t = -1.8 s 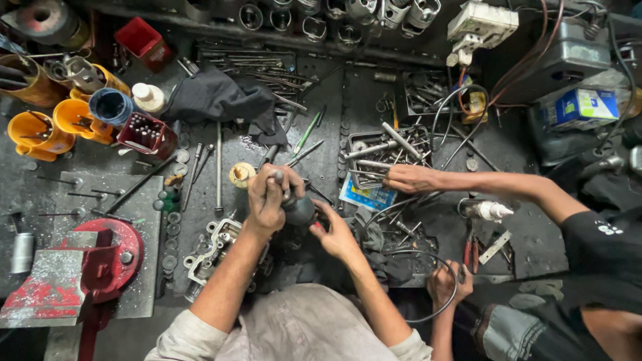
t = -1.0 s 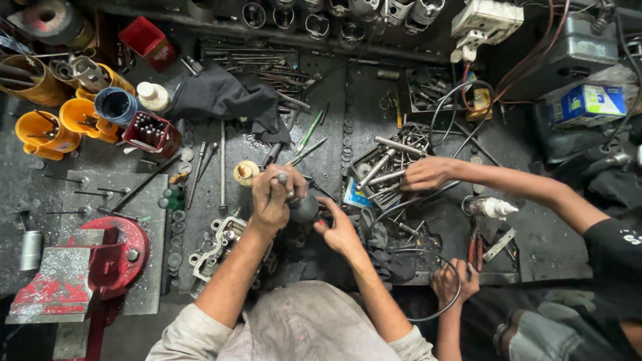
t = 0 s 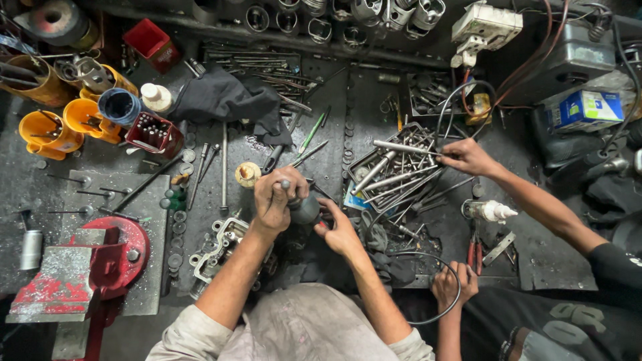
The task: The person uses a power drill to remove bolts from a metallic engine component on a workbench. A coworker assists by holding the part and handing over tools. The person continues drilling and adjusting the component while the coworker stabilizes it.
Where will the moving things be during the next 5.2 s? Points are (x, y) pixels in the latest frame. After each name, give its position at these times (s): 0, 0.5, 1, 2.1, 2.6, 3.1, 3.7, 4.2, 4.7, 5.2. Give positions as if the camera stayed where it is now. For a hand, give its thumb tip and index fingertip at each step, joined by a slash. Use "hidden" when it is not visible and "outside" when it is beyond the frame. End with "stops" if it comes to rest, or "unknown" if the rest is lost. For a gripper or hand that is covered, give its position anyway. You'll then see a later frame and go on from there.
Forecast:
grey power drill: (304, 210) (305, 210) (307, 211) (283, 217) (293, 216) (305, 207) (315, 204) (316, 202) (305, 209) (304, 208)
left hand: (279, 188)/(292, 192) (280, 190)/(294, 191) (302, 186)/(296, 186) (261, 214)/(262, 225) (286, 198)/(279, 212) (297, 181)/(295, 198) (298, 176)/(294, 195) (300, 176)/(297, 193) (296, 179)/(293, 198) (299, 181)/(298, 196)
right hand: (315, 229)/(316, 201) (315, 229)/(317, 201) (316, 231)/(316, 203) (308, 236)/(306, 201) (310, 231)/(310, 199) (320, 229)/(319, 198) (364, 266)/(370, 239) (376, 273)/(382, 259) (316, 226)/(322, 208) (320, 227)/(324, 206)

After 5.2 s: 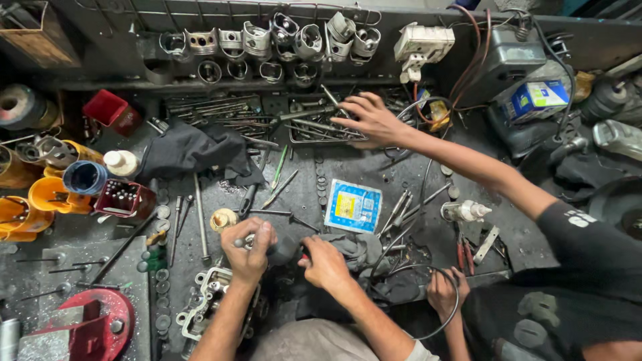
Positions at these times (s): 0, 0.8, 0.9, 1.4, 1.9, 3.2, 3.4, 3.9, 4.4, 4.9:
grey power drill: (281, 249) (286, 244) (286, 245) (286, 244) (280, 241) (282, 248) (282, 248) (282, 249) (286, 254) (285, 267)
metal chuck key: hidden hidden hidden hidden hidden hidden hidden (360, 126) (312, 208) (292, 238)
left hand: (266, 225)/(269, 239) (272, 225)/(273, 233) (272, 226)/(273, 232) (271, 221)/(274, 227) (266, 222)/(266, 229) (269, 220)/(272, 228) (268, 220)/(272, 228) (265, 220)/(270, 229) (289, 230)/(275, 208) (278, 253)/(267, 232)
right hand: (304, 263)/(304, 242) (307, 263)/(307, 245) (306, 264)/(307, 244) (332, 121)/(331, 110) (354, 132)/(350, 124) (348, 111)/(353, 106) (347, 103)/(351, 100) (372, 103)/(367, 104) (317, 205)/(310, 204) (301, 240)/(296, 233)

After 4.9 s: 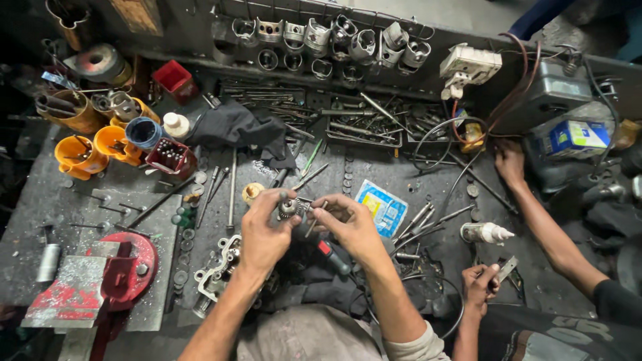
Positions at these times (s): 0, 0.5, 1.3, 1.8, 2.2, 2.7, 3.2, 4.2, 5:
grey power drill: (299, 231) (304, 229) (302, 235) (285, 226) (304, 222) (331, 224) (345, 220) (319, 215) (308, 210)
metal chuck key: (310, 209) (318, 219) (283, 246) (258, 257) (276, 246) (296, 247) (318, 227) (307, 220) (297, 220)
thick steel rod: (417, 219) (417, 219) (417, 219) (417, 219) (417, 219) (417, 219) (436, 212) hidden (357, 232)
left hand: (295, 218)/(290, 194) (285, 219)/(310, 197) (297, 228)/(281, 200) (259, 238)/(251, 230) (285, 229)/(276, 220) (305, 228)/(292, 219) (327, 210)/(317, 199) (314, 203)/(310, 193) (305, 208)/(302, 196)
right hand: (318, 212)/(315, 205) (319, 208)/(317, 203) (297, 224)/(298, 225) (310, 198)/(310, 197) (272, 185)/(274, 176) (416, 220)/(411, 218) (436, 212)/(442, 219) (402, 261)/(391, 257) (336, 240)/(329, 243)

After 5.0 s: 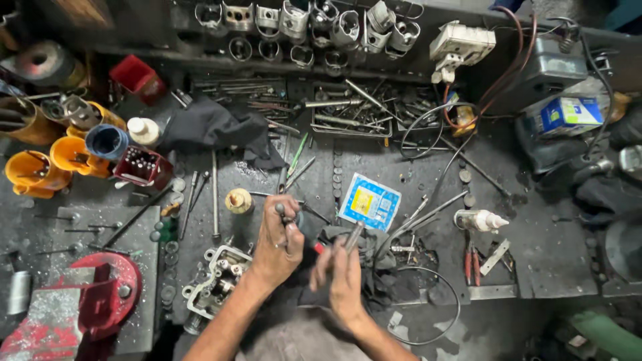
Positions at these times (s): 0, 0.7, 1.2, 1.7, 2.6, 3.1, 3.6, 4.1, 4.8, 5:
grey power drill: (298, 225) (307, 236) (305, 235) (304, 229) (311, 232) (315, 216) (355, 263) (321, 331) outside outside
thick steel rod: (353, 237) (340, 206) hidden hidden (359, 178) (372, 154) stops
left hand: (295, 223)/(290, 210) (301, 220)/(297, 207) (296, 221)/(296, 211) (294, 223)/(291, 212) (302, 214)/(299, 205) (291, 185)/(299, 169) (324, 201)/(338, 178) (295, 278)/(312, 276) outside outside
right hand: (331, 248)/(324, 251) (328, 227)/(334, 216) (356, 251)/(351, 257) (437, 293)/(393, 295) (352, 200)/(365, 184) (299, 236)/(326, 203) (376, 283)/(357, 242) (349, 332)/(327, 304) outside outside

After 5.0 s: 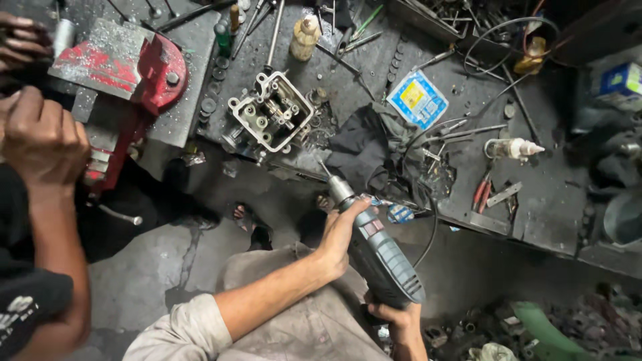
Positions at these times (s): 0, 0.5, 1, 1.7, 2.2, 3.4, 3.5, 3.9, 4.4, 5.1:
grey power drill: (381, 251) (410, 231) (474, 235) (511, 226) (455, 241) (402, 211) (403, 210) (401, 209) stops
crumpled dark grey rags: (376, 148) (376, 148) (376, 148) (457, 97) (443, 107) stops
left hand: (367, 200)/(373, 209) (383, 193)/(390, 194) (379, 232)/(355, 184) (467, 173)/(463, 128) (455, 267)/(464, 230) (416, 230)/(397, 194) (415, 229)/(396, 195) (414, 228)/(393, 197) stops
right hand: (376, 309)/(375, 285) (421, 282)/(410, 260) (476, 292)/(463, 258) (486, 279)/(467, 257) (467, 279)/(450, 258) (421, 248)/(407, 225) (420, 247)/(406, 223) (418, 245)/(406, 222) (417, 246)/(404, 224) (413, 246)/(400, 227)

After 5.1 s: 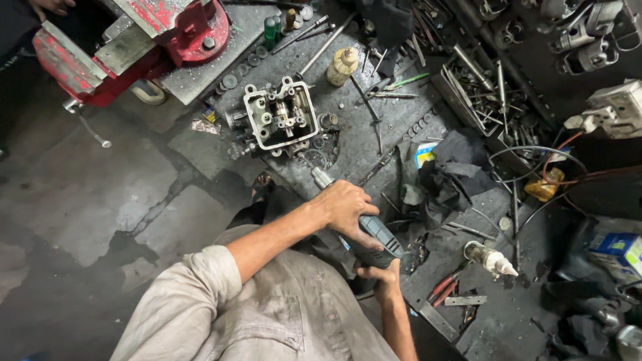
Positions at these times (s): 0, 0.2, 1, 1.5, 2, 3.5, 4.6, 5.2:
grey power drill: (368, 231) (368, 231) (369, 232) (365, 233) (361, 233) (358, 227) stops
left hand: (376, 248)/(367, 216) (374, 249)/(362, 217) (374, 250)/(362, 218) (371, 250)/(362, 218) (369, 250)/(357, 219) (357, 243)/(353, 211) stops
right hand: (366, 273)/(362, 252) (363, 273)/(358, 253) (360, 273)/(358, 250) (358, 274)/(355, 251) (358, 276)/(351, 254) (348, 265)/(343, 242) stops

